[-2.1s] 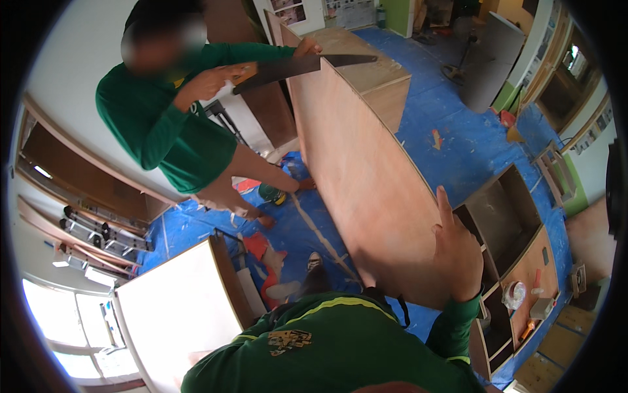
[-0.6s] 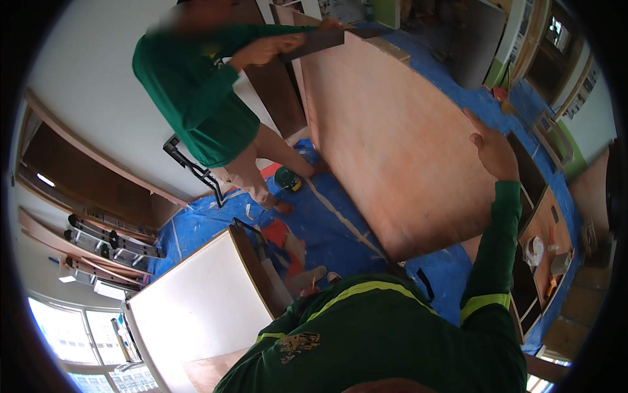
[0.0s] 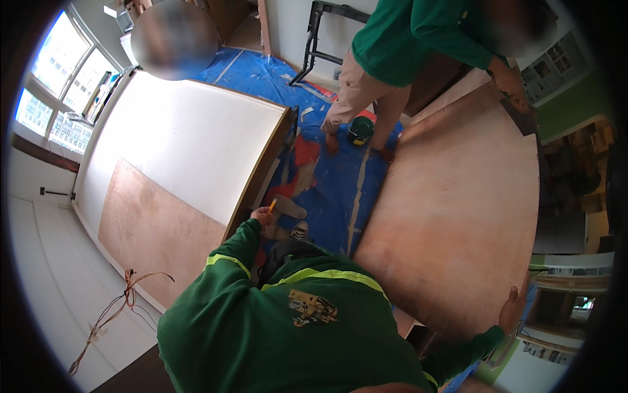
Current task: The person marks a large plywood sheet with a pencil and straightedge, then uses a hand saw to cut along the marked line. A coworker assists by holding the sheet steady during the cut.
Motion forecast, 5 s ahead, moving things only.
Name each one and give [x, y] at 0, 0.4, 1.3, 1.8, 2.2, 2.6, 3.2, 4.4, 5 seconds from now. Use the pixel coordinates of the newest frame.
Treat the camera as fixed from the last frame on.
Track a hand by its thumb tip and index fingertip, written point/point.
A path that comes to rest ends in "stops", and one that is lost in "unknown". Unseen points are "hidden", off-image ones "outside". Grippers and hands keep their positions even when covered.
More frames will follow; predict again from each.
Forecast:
hand saw with wooden handle: [522, 116] [522, 116] [522, 116] [522, 116] [515, 112] [509, 116] [492, 134] [482, 133] [487, 142]
yellow pencil: [272, 206] [220, 191] stops
left hand: [271, 216]/[270, 209] [222, 195]/[221, 188] [286, 209]/[297, 209] [525, 103]/[539, 84] [497, 86]/[496, 78] [489, 94]/[479, 91] [469, 113]/[470, 122] [534, 142]/[529, 140] [535, 139]/[532, 138]
right hand: [516, 288]/[528, 271] [517, 291]/[528, 277] [510, 292]/[521, 286] [513, 291]/[518, 292] [520, 265]/[532, 268] [516, 180]/[517, 181] [469, 112]/[455, 116] [452, 103]/[450, 111] [447, 111]/[445, 121]

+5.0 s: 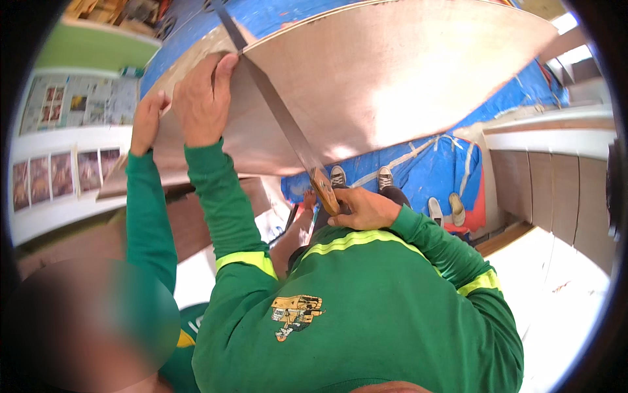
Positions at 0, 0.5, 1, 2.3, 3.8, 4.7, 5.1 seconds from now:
hand saw with wooden handle: [287, 123] [308, 127] [299, 147] [329, 172] [286, 63] [301, 90] [286, 95]
left hand: [233, 54]/[227, 59] [247, 50]/[237, 38] [261, 66]/[265, 25] [258, 59]/outside [265, 56]/[253, 29] [267, 57]/[261, 28] [263, 50]/[258, 23]
right hand: [332, 223]/[333, 207] [329, 235]/[344, 195] [318, 251]/[332, 212] [342, 262]/[353, 237] [294, 137]/[303, 109] [315, 175]/[326, 144] [299, 176]/[306, 144]

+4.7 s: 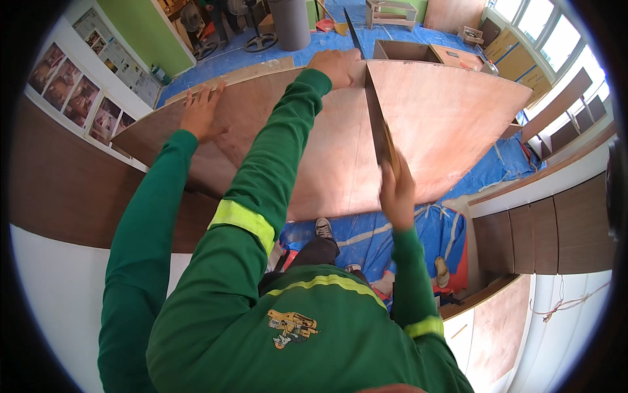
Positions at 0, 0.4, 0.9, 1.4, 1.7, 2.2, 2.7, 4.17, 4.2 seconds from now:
hand saw with wooden handle: [375, 110] [375, 106] [376, 118] [381, 146] [384, 161] [374, 116] [377, 126] [390, 199] [391, 197]
left hand: [352, 82]/[355, 62] [351, 77]/[353, 58] [353, 78]/[355, 60] [351, 75]/[354, 57] [353, 67]/[356, 58] [350, 74]/[354, 59] stops
right hand: [387, 160]/[391, 146] [384, 151]/[391, 132] [387, 172]/[391, 156] [390, 207]/[397, 187] [394, 225]/[398, 210] [383, 162]/[389, 143] [383, 161]/[391, 144] [397, 280]/[406, 259] [399, 288]/[408, 268]

